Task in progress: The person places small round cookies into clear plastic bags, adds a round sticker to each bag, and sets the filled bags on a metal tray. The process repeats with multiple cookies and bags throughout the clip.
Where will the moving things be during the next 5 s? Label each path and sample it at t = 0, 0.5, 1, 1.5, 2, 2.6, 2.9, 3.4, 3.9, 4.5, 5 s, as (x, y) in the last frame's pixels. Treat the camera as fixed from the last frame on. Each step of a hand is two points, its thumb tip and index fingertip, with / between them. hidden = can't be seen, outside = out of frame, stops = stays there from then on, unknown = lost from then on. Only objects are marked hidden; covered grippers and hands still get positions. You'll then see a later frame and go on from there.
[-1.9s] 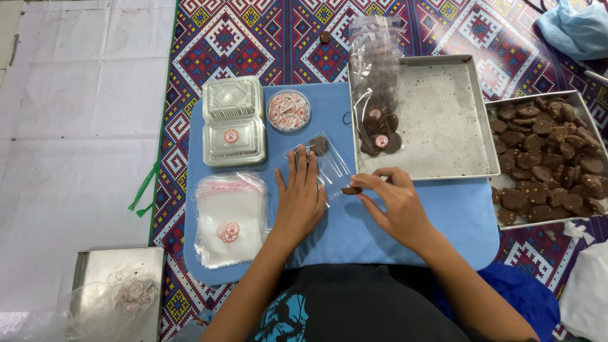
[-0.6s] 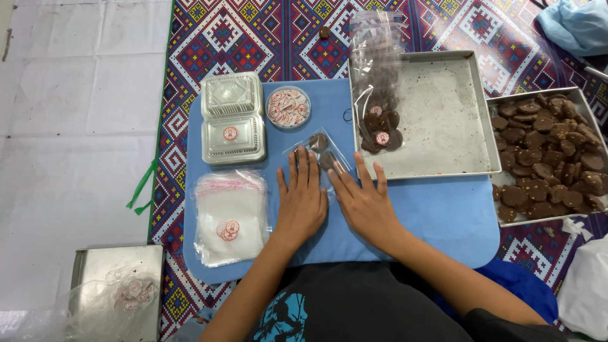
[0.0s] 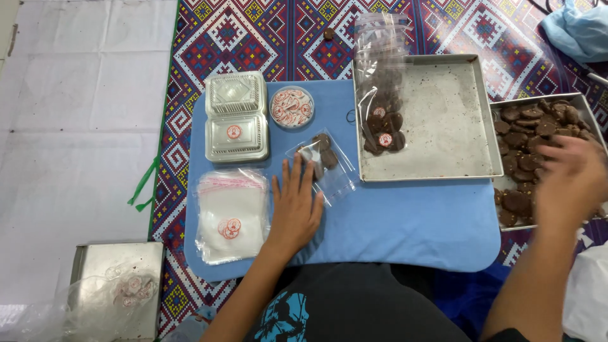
clear plastic cookie bag with round sticker: (323, 168) (322, 168) (321, 172) (320, 184) (321, 198) (384, 141) (386, 125) stops
left hand: (318, 196)/(308, 161) (312, 191)/(314, 182) (305, 188)/(308, 167) (301, 183)/(300, 176) (305, 188)/(300, 177) (369, 131)/(367, 131) (369, 113)/(365, 113) (362, 104)/(359, 104) (363, 102)/(361, 100) (369, 98)/(364, 79) (374, 97)/(369, 82)
right hand: (557, 156)/(547, 151) (513, 156)/(522, 140) (336, 213)/(321, 169) (335, 183)/(333, 177) (331, 196)/(327, 180) (405, 125)/(400, 123) (407, 112)/(406, 114) (403, 110)/(403, 106) (404, 104)/(404, 104) stops

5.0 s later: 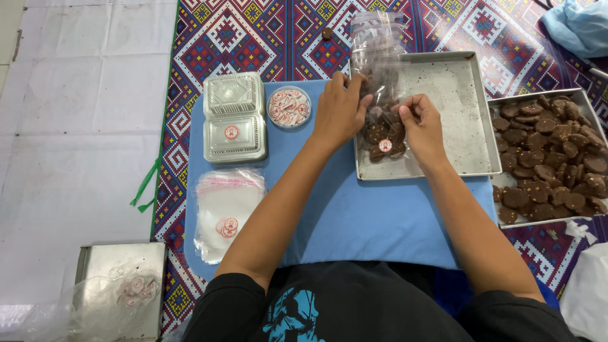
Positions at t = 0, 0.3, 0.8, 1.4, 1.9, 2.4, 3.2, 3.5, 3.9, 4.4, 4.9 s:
clear plastic cookie bag with round sticker: (384, 128) (385, 129) (382, 108) (380, 110) (381, 111) (380, 113) (380, 115) (379, 116) (380, 120) stops
clear plastic cookie bag with round sticker: (229, 215) (229, 215) (229, 215) (229, 215) (229, 215) (229, 215) (229, 215) (229, 215) (233, 211) (234, 210) (297, 204)
left hand: (369, 98)/(363, 83) (363, 107)/(357, 102) (365, 79)/(361, 78) (363, 79)/(362, 80) (364, 71)/(366, 77) (369, 90)/(354, 69) (365, 92)/(354, 68) (309, 150)/(299, 123) (264, 228)/(235, 203) (235, 219)/(232, 216) (281, 213)/(287, 201)
right hand: (402, 106)/(401, 107) (403, 107)/(402, 107) (407, 89)/(409, 89) (375, 142)/(397, 123) (377, 140)/(405, 116) (378, 144)/(406, 119) (381, 147)/(404, 133) (381, 148)/(404, 136) (379, 153)/(403, 138) (383, 152)/(410, 137) (363, 165)/(370, 141)

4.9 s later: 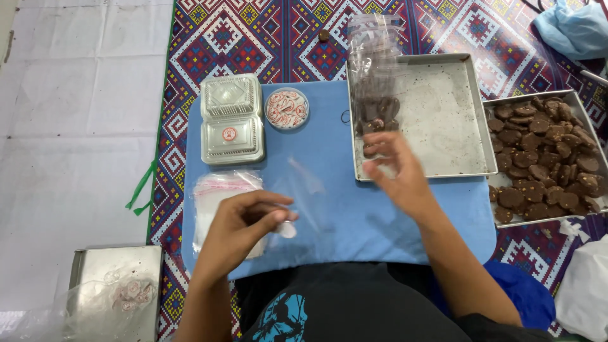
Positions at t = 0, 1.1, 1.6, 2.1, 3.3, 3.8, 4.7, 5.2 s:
clear plastic cookie bag with round sticker: (297, 204) (310, 162) (310, 163) (310, 166) (312, 172) stops
left hand: (282, 214)/(288, 201) (306, 193)/(296, 176) (304, 188)/(299, 181) (306, 187)/(300, 179) (303, 190)/(293, 160) (303, 191)/(294, 161) (307, 186)/(298, 161) (309, 186)/(300, 162)
right hand: (364, 165)/(370, 141) (342, 196)/(332, 184) (337, 204)/(322, 189) (321, 209)/(311, 185) (322, 210)/(309, 181) (537, 110)/(539, 104) (534, 117)/(535, 109) (380, 189)/(374, 177)

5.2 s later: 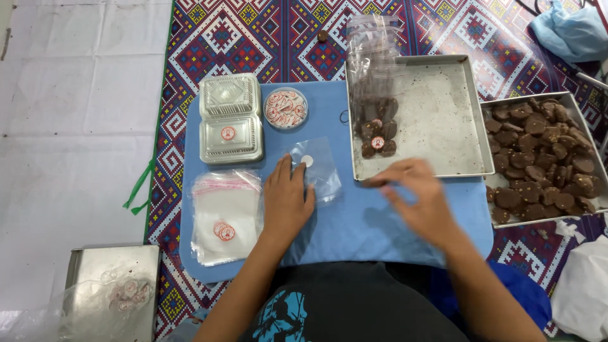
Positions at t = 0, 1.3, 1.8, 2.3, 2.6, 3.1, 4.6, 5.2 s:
round chocolate cookie: (371, 182) (325, 177) (323, 159) (322, 156) (320, 153) stops
left hand: (310, 187)/(301, 163) (308, 190)/(302, 162) (310, 193)/(301, 162) (313, 199)/(299, 164) (314, 200)/(299, 164) (316, 193)/(299, 162) (317, 200)/(300, 159) (312, 200)/(305, 167)
right hand: (382, 190)/(375, 179) (333, 206)/(328, 189) (322, 198)/(320, 168) (323, 200)/(328, 165) (322, 195)/(328, 161) (340, 216)/(332, 188) (543, 118)/(539, 117) (334, 198)/(344, 190)

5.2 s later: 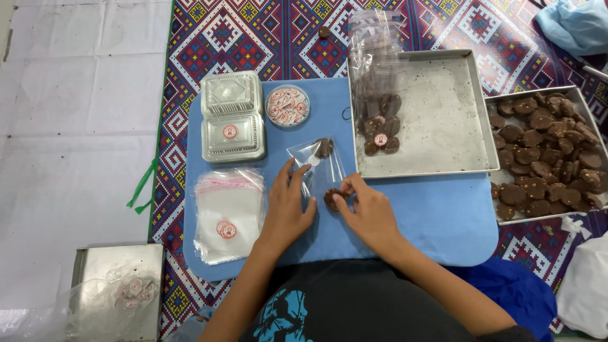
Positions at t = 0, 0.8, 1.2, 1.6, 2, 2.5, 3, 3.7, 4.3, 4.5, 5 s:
round chocolate cookie: (334, 199) (311, 172) (304, 162) (302, 157) stops
round chocolate cookie: hidden hidden hidden hidden hidden hidden hidden (332, 192) (326, 178) (328, 170) (327, 166)
left hand: (313, 200)/(306, 166) (316, 207)/(293, 163) (317, 208)/(293, 164) (316, 209)/(298, 165) (317, 208)/(301, 165) (316, 208)/(300, 165) (317, 209)/(301, 166) (318, 209)/(300, 163) (318, 209)/(300, 163) (318, 209)/(303, 164) (324, 209)/(314, 170)
right hand: (335, 198)/(345, 190) (328, 210)/(319, 182) (319, 200)/(311, 171) (317, 196)/(309, 165) (421, 167)/(417, 149) (509, 134)/(524, 126) (524, 136)/(534, 133) (341, 199)/(338, 191) (332, 216)/(328, 192) (330, 213)/(327, 181) (329, 214)/(330, 176)

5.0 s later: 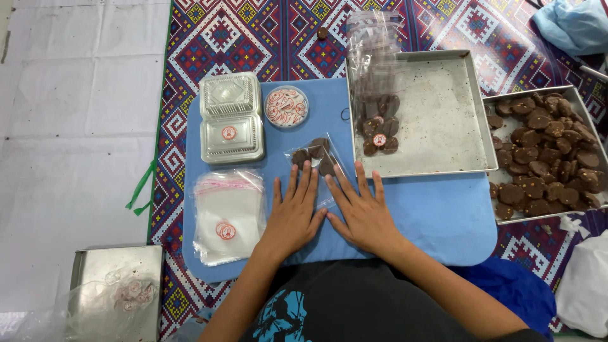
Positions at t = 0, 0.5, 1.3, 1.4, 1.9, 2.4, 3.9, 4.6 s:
round chocolate cookie: hidden hidden hidden (555, 134) (347, 197) (329, 191) (309, 177) (312, 186)
left hand: (324, 209)/(314, 170) (323, 207)/(313, 170) (323, 206)/(309, 167) (319, 204)/(305, 170) (317, 198)/(309, 183) (321, 211)/(298, 168) (302, 215)/(308, 180) (309, 197)/(311, 185)
right hand: (329, 213)/(329, 176) (430, 163)/(435, 142) (541, 143)/(546, 137) (546, 139)/(555, 135) (352, 199)/(354, 188) (348, 212)/(340, 195) (554, 139)/(551, 141) (357, 206)/(340, 171)

